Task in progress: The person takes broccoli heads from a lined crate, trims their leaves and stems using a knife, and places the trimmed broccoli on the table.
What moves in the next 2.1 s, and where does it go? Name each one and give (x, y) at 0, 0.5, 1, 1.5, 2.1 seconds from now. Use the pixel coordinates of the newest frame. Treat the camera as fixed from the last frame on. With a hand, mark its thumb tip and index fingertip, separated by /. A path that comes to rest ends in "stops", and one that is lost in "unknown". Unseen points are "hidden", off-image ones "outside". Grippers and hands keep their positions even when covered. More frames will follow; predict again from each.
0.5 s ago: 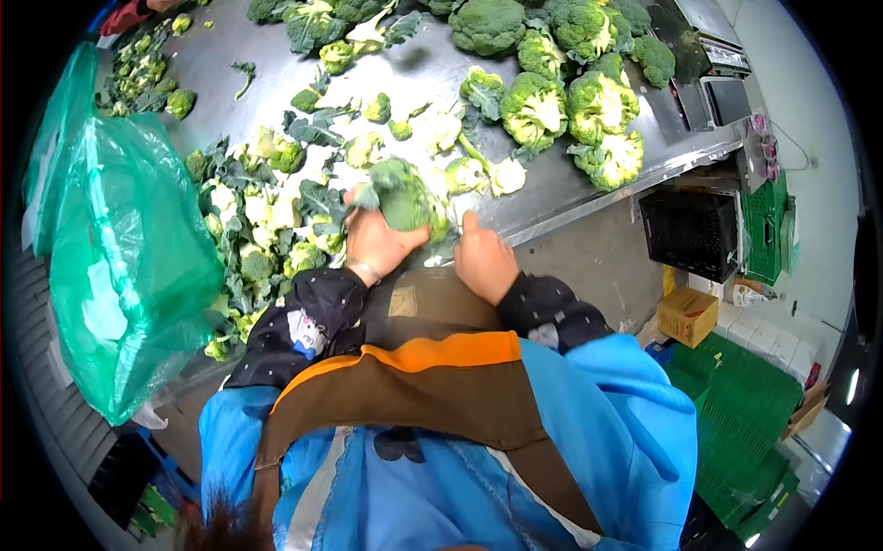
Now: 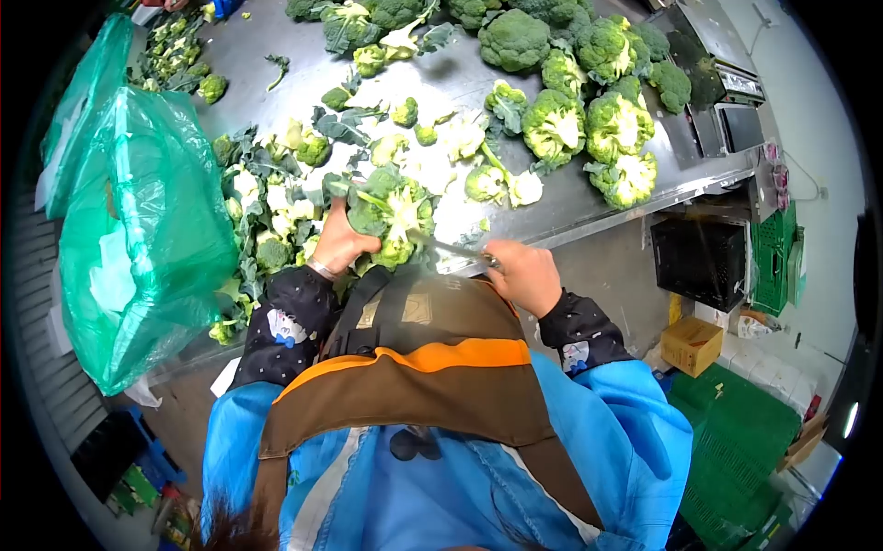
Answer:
broccoli head: (390, 216) (394, 215) (394, 206) (388, 200) (375, 196)
knife: (458, 251) (483, 241) (480, 225) (471, 222) (464, 227)
left hand: (377, 243)/(372, 199) (376, 237)/(365, 185) (373, 224)/(376, 169) (356, 231)/(361, 169) (346, 233)/(347, 187)
right hand: (492, 261)/(489, 250) (499, 254)/(497, 239) (512, 249)/(509, 237) (482, 255)/(479, 246) (466, 254)/(466, 240)

